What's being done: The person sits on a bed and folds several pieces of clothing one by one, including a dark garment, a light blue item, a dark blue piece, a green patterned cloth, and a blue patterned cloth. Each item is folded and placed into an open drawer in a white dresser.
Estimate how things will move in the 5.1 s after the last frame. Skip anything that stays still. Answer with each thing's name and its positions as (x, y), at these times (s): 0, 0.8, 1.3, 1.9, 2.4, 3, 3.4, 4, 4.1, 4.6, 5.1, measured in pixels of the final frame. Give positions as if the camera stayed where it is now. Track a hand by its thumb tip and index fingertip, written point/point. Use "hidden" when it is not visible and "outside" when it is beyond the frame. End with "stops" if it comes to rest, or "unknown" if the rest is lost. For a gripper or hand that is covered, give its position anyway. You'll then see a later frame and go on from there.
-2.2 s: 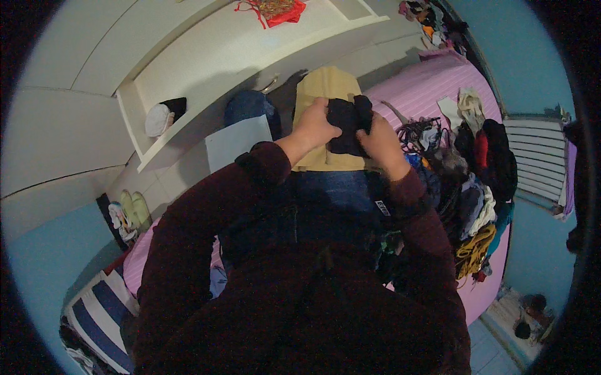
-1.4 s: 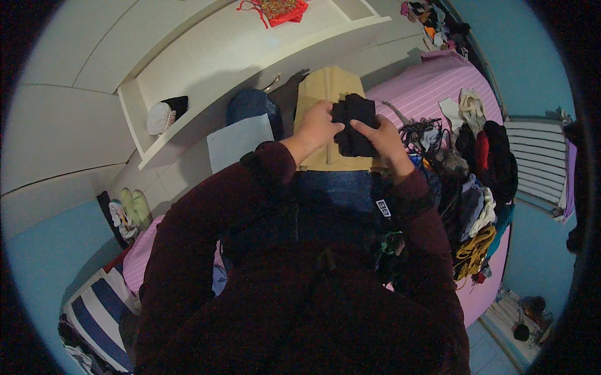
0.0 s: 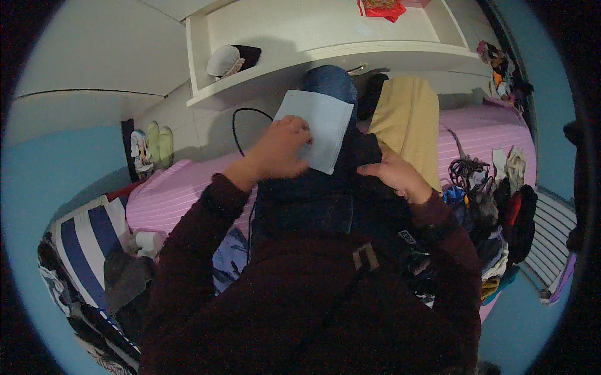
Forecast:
small black garment: (360, 153) (346, 130) hidden hidden (325, 115) hidden hidden hidden hidden hidden hidden
translucent pale blue zip bag: (314, 128) (313, 109) (333, 109) (329, 113) (328, 122) (338, 113) (332, 148) (318, 124) (316, 121) (300, 140) (306, 134)
left hand: (302, 156)/(305, 142) (320, 140)/(322, 130) (335, 156)/(335, 148) (338, 142)/(338, 131) (314, 106)/(313, 96) (305, 107)/(300, 101) (319, 131)/(322, 125) (261, 121)/(261, 125) (254, 114)/(252, 118) (242, 106)/(242, 97) (276, 124)/(280, 120)
right hand: (360, 169)/(357, 151) (343, 144)/(337, 138) (344, 112)/(334, 108) (327, 121)/(314, 119) (358, 116)/(358, 94) (384, 104)/(385, 90) (335, 131)/(333, 118) (393, 124)/(398, 108) (391, 124)/(396, 105) (334, 152)/(328, 148) (395, 133)/(394, 128)

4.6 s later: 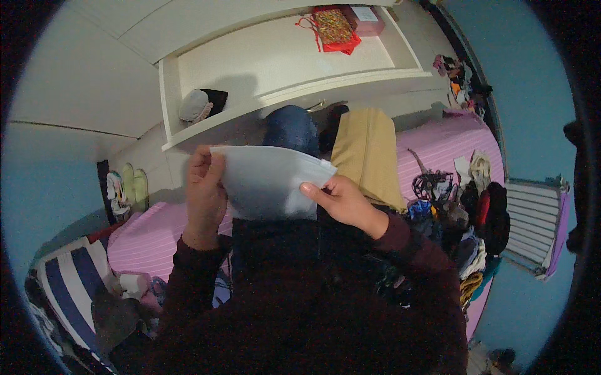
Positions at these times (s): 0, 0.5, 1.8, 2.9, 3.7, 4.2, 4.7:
translucent pale blue zip bag: (270, 182) (274, 174) (198, 103) stops
tan fabric waist wrap: (366, 155) (366, 155) (356, 161) (348, 161) (342, 164) (344, 166) (354, 166)
gray-blue garment: (469, 248) (469, 248) (469, 248) (469, 248) (477, 294) (480, 297) (481, 259)
left hand: (218, 155)/(218, 147) (248, 168)/(251, 162) (185, 95)/(176, 85) (336, 165)/(333, 156) (323, 175)/(321, 148) (325, 171)/(327, 148) (335, 165)/(335, 124)
right hand: (302, 190)/(296, 186) (357, 164)/(356, 159) (387, 189)/(390, 196) outside (490, 310)/(490, 299) (500, 309)/(497, 304) (479, 259)/(494, 255)

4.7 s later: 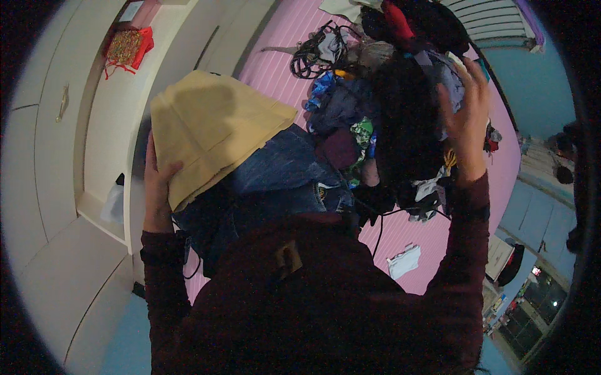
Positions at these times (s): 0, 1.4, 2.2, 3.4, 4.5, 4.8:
tan fabric waist wrap: (214, 131) (198, 153) stops
navy blue underwear: (344, 105) outside (114, 3) (39, 90) (67, 51) (59, 90)
left hand: (180, 165)/(159, 131) (187, 114)/(162, 55) unknown

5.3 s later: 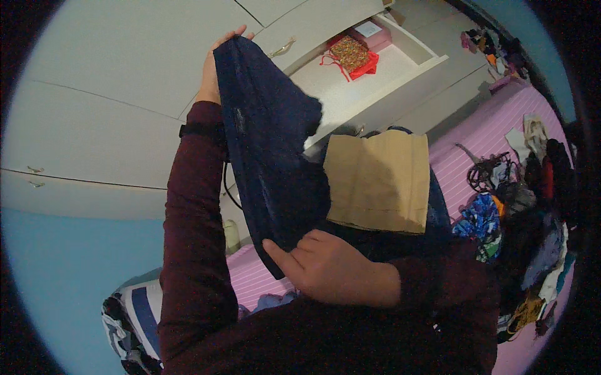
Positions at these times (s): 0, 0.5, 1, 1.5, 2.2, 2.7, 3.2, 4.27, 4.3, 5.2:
tan fabric waist wrap: (377, 182) (377, 182) (377, 182) (377, 182) (377, 182) (377, 182) (377, 182) (368, 182) (368, 182) (351, 176)
navy blue underwear: (269, 155) (256, 162) (353, 106) (354, 17) (447, 148) (447, 174) stops
left hand: (228, 39)/(237, 33) (208, 39)/(223, 28) (197, 45)/(201, 35) (183, 12)/(192, 11) (448, 159)/(473, 127) (381, 295)/(404, 285) (373, 236)/(386, 227) (281, 165)/(289, 181) (278, 158)/(286, 174) (328, 178)/(337, 166)
right hand: (297, 269)/(271, 244) (267, 292)/(246, 261) (489, 69)/(485, 55) unknown

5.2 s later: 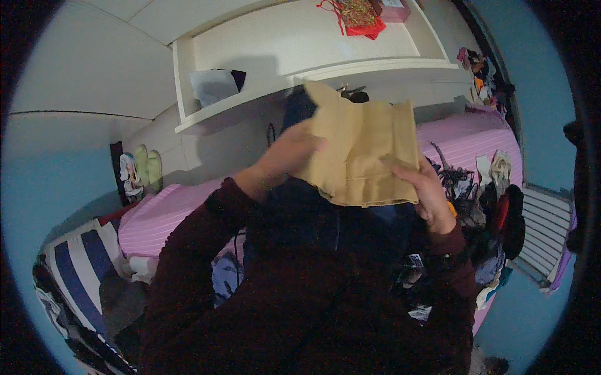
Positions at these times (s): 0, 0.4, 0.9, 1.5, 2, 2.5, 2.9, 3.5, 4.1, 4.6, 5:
translucent pale blue zip bag: (213, 87) (213, 87) (213, 87) (225, 95) (240, 98) (245, 96) (241, 99) (230, 91) (215, 88) stops
tan fabric waist wrap: (359, 150) (322, 122) (297, 95) (233, 29) (224, 39) (210, 54) (201, 50) (180, 46) stops
white bra pads: hidden hidden hidden hidden hidden (239, 86) (233, 88) (211, 80) (190, 88) (197, 84) (195, 84)
black bra pads: (239, 79) (239, 79) (239, 79) (239, 79) (233, 71) (217, 73) (215, 73) (248, 57) (235, 38) (213, 39) (208, 38)
left hand: (327, 142)/(334, 128) (366, 177)/(366, 150) (284, 125)/(283, 90) (225, 96)/(207, 96) (233, 96)/(225, 93) (231, 106)/(225, 91) (230, 108)/(222, 91) (215, 98)/(204, 90) (197, 100)/(196, 106) (202, 96)/(197, 97) (200, 96)/(199, 97)
right hand: (396, 163)/(393, 147) (370, 130)/(354, 124) (366, 86)/(355, 92) (269, 35)/(268, 39) (246, 49)/(246, 48) (237, 72)/(240, 71) (238, 66)/(246, 70) (263, 52)/(258, 55) (250, 33)/(246, 37) (222, 42)/(219, 39) (217, 32)/(218, 35)

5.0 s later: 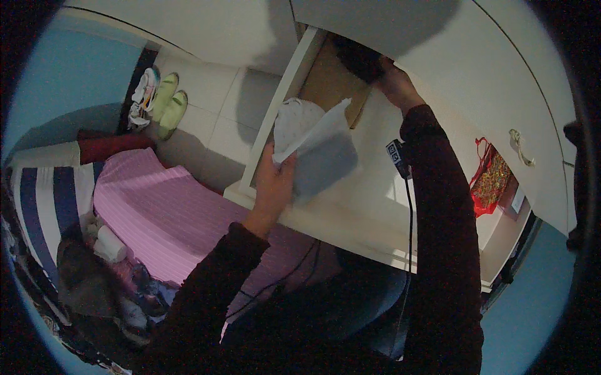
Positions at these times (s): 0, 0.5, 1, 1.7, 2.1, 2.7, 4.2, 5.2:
translucent pale blue zip bag: (319, 153) (326, 161) (357, 104) (341, 91) (332, 93) stops
white bra pads: (297, 120) (311, 113) (288, 142) (268, 139) (268, 138) (277, 139) (344, 50) (361, 60)
left hand: (292, 153)/(288, 142) (290, 149)/(295, 138) (283, 146)/(276, 147) (268, 152)/(253, 152) (271, 152)/(251, 147) (275, 157)/(259, 147) (296, 168)/(284, 146) (306, 115)/(297, 88)
right hand: (373, 57)/(366, 56) (356, 152)/(337, 146) (380, 105)/(367, 115) (356, 106)/(371, 106) (343, 101)/(354, 102) (384, 66)/(382, 64) (351, 64)/(360, 47) outside

